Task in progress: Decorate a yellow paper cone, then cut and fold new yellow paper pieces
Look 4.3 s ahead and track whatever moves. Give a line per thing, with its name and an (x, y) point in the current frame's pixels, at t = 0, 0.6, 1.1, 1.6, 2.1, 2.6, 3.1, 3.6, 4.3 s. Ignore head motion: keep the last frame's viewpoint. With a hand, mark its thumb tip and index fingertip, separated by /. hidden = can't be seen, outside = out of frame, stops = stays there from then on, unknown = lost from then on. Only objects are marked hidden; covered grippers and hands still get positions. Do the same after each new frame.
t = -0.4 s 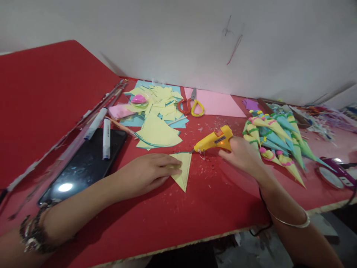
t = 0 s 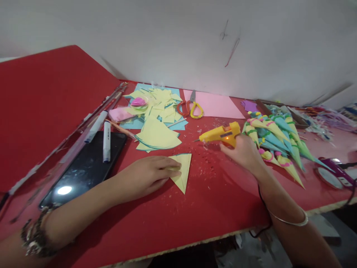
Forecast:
yellow hot glue gun: (222, 134) (230, 130) stops
yellow paper cone: (182, 170) (177, 168) (175, 167) (173, 162) (171, 164) (180, 156) stops
left hand: (167, 176)/(181, 177) (170, 171)/(164, 161) (165, 157)/(164, 159) (165, 151)/(161, 148) (164, 150)/(166, 161) (173, 167)/(173, 162) (168, 159)/(167, 169) (162, 153)/(158, 174) (161, 155)/(161, 164)
right hand: (222, 143)/(226, 143) (227, 141)/(231, 129) (270, 117)/(271, 111) (183, 158)/(176, 157) (171, 166)/(169, 166) (175, 159)/(174, 159) (176, 160)/(177, 162) (178, 159)/(177, 161) (179, 159)/(182, 163)

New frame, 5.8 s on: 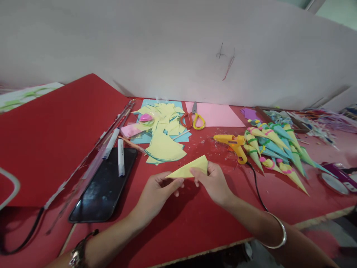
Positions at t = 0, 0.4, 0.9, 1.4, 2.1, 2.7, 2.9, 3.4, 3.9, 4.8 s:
yellow paper cone: (191, 168) (186, 175) (182, 174) (177, 172) (179, 180) (181, 190) (182, 194) (182, 197) (182, 196) (178, 190)
left hand: (184, 178)/(183, 189) (186, 182)/(186, 195) (182, 180)/(180, 193) (175, 175)/(172, 190) (179, 177)/(170, 183) (182, 181)/(175, 190) (183, 184)/(175, 193) (185, 186)/(176, 195) (184, 185)/(175, 194) (178, 179)/(171, 187)
right hand: (190, 169)/(196, 178) (187, 173)/(188, 182) (190, 167)/(192, 176) (189, 167)/(193, 173) (178, 193)/(177, 188) (183, 180)/(184, 178) (184, 177)/(187, 180) (188, 170)/(189, 174) (194, 159)/(191, 163) (192, 166)/(194, 169)

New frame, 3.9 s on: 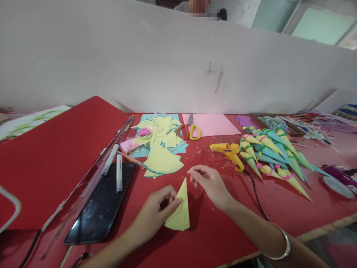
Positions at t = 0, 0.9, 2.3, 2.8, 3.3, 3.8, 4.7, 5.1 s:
yellow paper cone: (180, 210) (175, 203) (176, 206) (177, 210) (177, 217) (176, 216) (179, 209) (172, 196)
left hand: (181, 197)/(173, 208) (176, 192)/(169, 200) (176, 192)/(170, 202) (179, 195)/(172, 206) (181, 201)/(171, 211) (180, 200)/(170, 210) (184, 202)/(177, 207) (174, 191)/(169, 205)
right hand: (191, 171)/(188, 175) (189, 178)/(192, 181) (189, 176)/(186, 184) (187, 179)/(181, 180) (184, 180)/(190, 198) (189, 173)/(193, 185) (163, 178)/(177, 187) unknown

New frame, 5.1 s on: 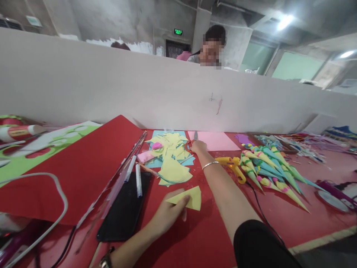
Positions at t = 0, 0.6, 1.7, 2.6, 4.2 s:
yellow paper cone: (189, 198) (183, 186) (172, 133) (184, 138) (182, 147)
scissors with yellow and red handles: (197, 139) (194, 133) (206, 174) (210, 172) (210, 176)
left hand: (191, 193)/(186, 207) (187, 184)/(183, 202) (175, 132)/(173, 135) (190, 140)/(189, 141) (194, 142)/(202, 140)

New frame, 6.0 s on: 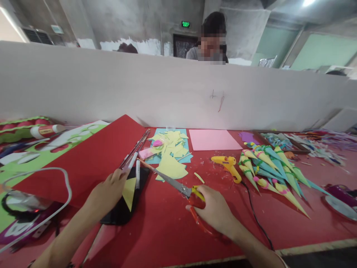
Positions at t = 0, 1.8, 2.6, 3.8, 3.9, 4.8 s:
scissors with yellow and red handles: (190, 194) (192, 206) (192, 206) (193, 208) (192, 208) (158, 176)
yellow fan-shaped paper piece: (171, 167) (171, 167) (167, 165) (171, 165) (170, 163) (194, 186)
thin yellow paper strip: (199, 178) (186, 166) hidden hidden hidden hidden
right hand: (188, 206)/(194, 196) (191, 168)/(190, 174) (170, 181)/(169, 158) (174, 156)/(174, 161) (175, 153)/(176, 158) (205, 180)/(204, 181)

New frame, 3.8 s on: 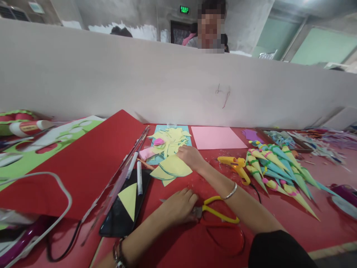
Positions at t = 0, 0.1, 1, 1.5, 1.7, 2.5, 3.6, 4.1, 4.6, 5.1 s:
scissors with yellow and red handles: (201, 211) (200, 211) (161, 177) (143, 162) (144, 162) stops
yellow fan-shaped paper piece: (176, 165) (175, 163) (203, 189) (197, 196) (196, 194) (192, 208) (192, 204) stops
right hand: (178, 155)/(178, 161) (180, 152)/(180, 157) (215, 183)/(213, 183) (212, 192)/(204, 193) (212, 198)/(202, 193) (206, 221)/(201, 218) (214, 214)/(211, 212) (206, 217)/(205, 221) (205, 214)/(209, 220) (208, 214)/(209, 217)

